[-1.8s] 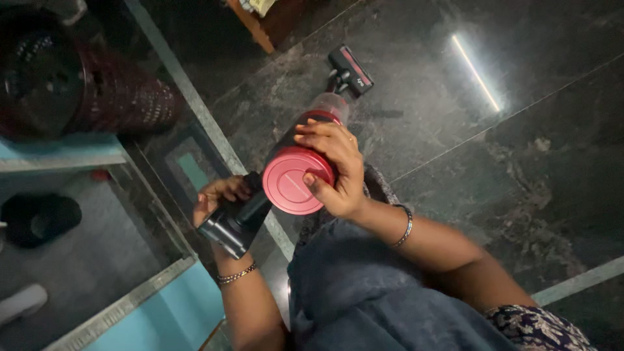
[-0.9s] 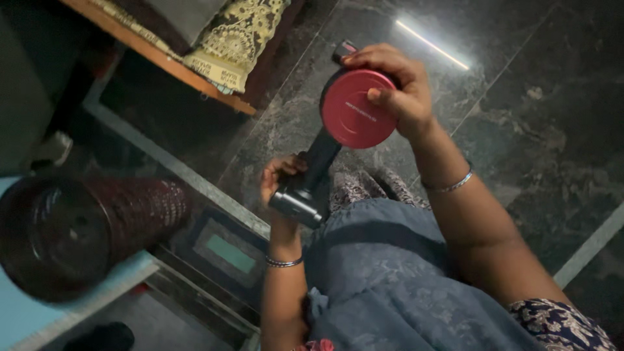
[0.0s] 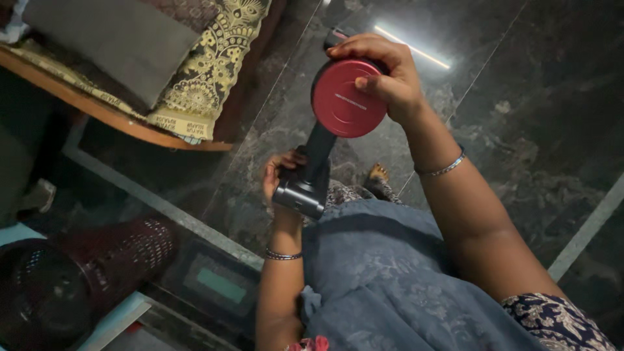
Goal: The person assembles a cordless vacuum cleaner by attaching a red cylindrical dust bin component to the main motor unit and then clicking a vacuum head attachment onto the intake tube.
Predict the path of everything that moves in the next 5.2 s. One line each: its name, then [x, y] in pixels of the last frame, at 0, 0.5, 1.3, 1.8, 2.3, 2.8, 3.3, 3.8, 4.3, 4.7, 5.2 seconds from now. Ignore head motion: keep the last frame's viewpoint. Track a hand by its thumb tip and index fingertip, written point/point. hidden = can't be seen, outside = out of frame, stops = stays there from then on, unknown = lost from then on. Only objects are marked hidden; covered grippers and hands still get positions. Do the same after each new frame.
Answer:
red and black cordless stick vacuum cleaner: [333, 124] [369, 80] outside outside outside outside outside outside outside outside outside
left hand: [269, 169]/[289, 169] [298, 134]/[319, 133] [297, 40]/[317, 48] [291, 22]/[310, 35] [304, 28]/[323, 36] [317, 29]/[336, 35] [316, 33]/[334, 37] [310, 41]/[328, 46] [303, 30]/[322, 34] [308, 33]/[326, 39] [323, 36]/[340, 40]
right hand: [363, 88]/[342, 57] [410, 30]/[386, 2] outside outside outside outside outside outside outside outside outside

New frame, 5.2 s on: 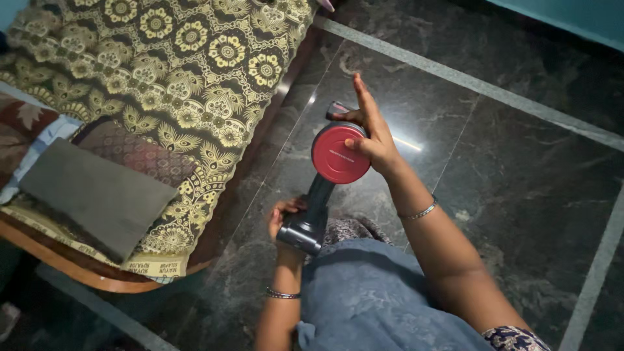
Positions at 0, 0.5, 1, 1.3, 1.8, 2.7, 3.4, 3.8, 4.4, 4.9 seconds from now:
red and black cordless stick vacuum cleaner: [330, 174] [322, 172] [339, 179] [352, 180] [370, 172] [390, 56] [457, 7] outside outside outside
left hand: [276, 212]/[293, 212] [262, 207]/[281, 209] [277, 210]/[296, 212] [284, 209]/[305, 211] [298, 194]/[318, 200] [317, 66]/[333, 83] [378, 24]/[391, 40] [424, 9]/[436, 25] outside outside
right hand: [352, 145]/[359, 80] [419, 158]/[421, 102] [364, 164]/[345, 131] [380, 162]/[363, 131] [400, 152]/[384, 121] [424, 31]/[421, 4] outside outside outside outside

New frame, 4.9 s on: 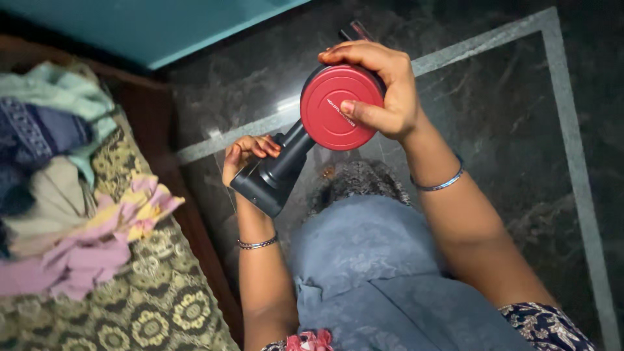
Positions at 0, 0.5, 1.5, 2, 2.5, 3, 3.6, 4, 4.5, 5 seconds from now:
red and black cordless stick vacuum cleaner: [318, 127] [346, 71] outside outside outside outside outside outside outside outside
left hand: [236, 150]/[262, 156] [257, 83]/[279, 96] outside/[401, 0] outside outside outside outside outside outside outside
right hand: [351, 109]/[334, 60] [386, 50]/outside outside outside outside outside outside outside outside outside

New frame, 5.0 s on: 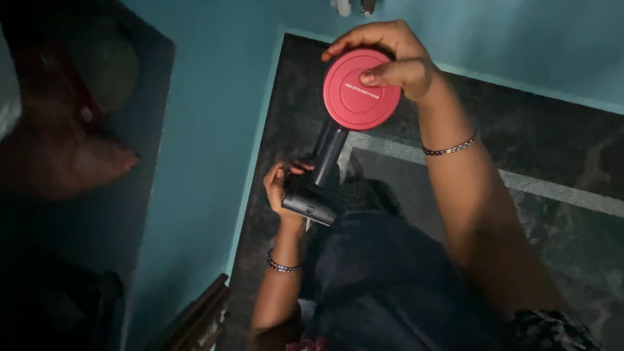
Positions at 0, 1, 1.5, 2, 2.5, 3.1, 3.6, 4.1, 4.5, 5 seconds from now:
red and black cordless stick vacuum cleaner: [345, 119] [341, 53] [346, 70] [323, 95] [354, 80] [406, 61] [399, 70] [323, 105] [299, 93] [287, 65]
left hand: [276, 172]/[298, 175] [306, 135]/[307, 123] [265, 191]/[293, 131] [191, 153]/[257, 140] [207, 116]/[266, 110] [271, 73]/[312, 79] [265, 121]/[309, 120] [239, 193]/[270, 186] [243, 224]/[273, 174] [235, 195]/[267, 154]
right hand: [374, 84]/[337, 53] outside [383, 8]/outside [380, 44]/[353, 5] [417, 37]/outside [474, 19]/outside [475, 13]/outside [359, 35]/[311, 15] [314, 20]/[264, 15] outside

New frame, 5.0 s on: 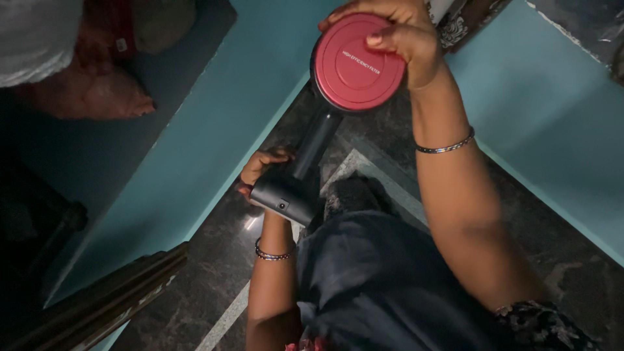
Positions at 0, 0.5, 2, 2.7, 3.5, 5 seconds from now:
red and black cordless stick vacuum cleaner: [336, 100] [322, 115] [333, 199] [243, 289] outside outside
left hand: [233, 191]/[278, 162] [230, 192]/[272, 167] [251, 244]/[283, 222] [172, 326]/[212, 297] outside outside
right hand: [385, 43]/[336, 21] [356, 66]/[319, 39] [374, 186]/[335, 155] [257, 295]/[224, 261] outside outside

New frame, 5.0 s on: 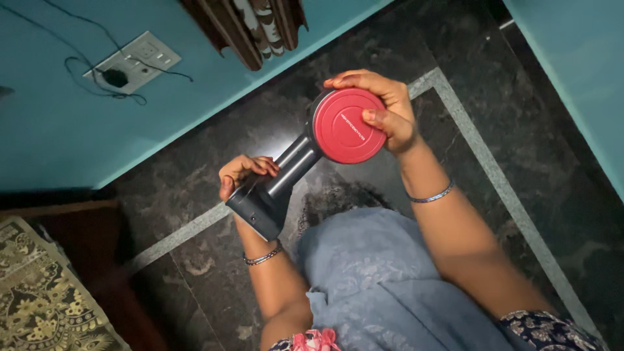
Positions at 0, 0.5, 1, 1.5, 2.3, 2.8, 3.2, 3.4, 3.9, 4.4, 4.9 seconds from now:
red and black cordless stick vacuum cleaner: [322, 144] [326, 194] [304, 239] [225, 286] outside outside outside outside outside outside [120, 347]
left hand: [227, 181]/[261, 174] [230, 229]/[257, 218] [219, 277]/[246, 258] [142, 310]/[183, 288] outside outside outside outside outside outside outside
right hand: [370, 119]/[340, 87] [379, 173]/[347, 144] [351, 231]/[321, 199] [262, 293]/[244, 251] outside/[84, 339] outside outside outside outside outside outside

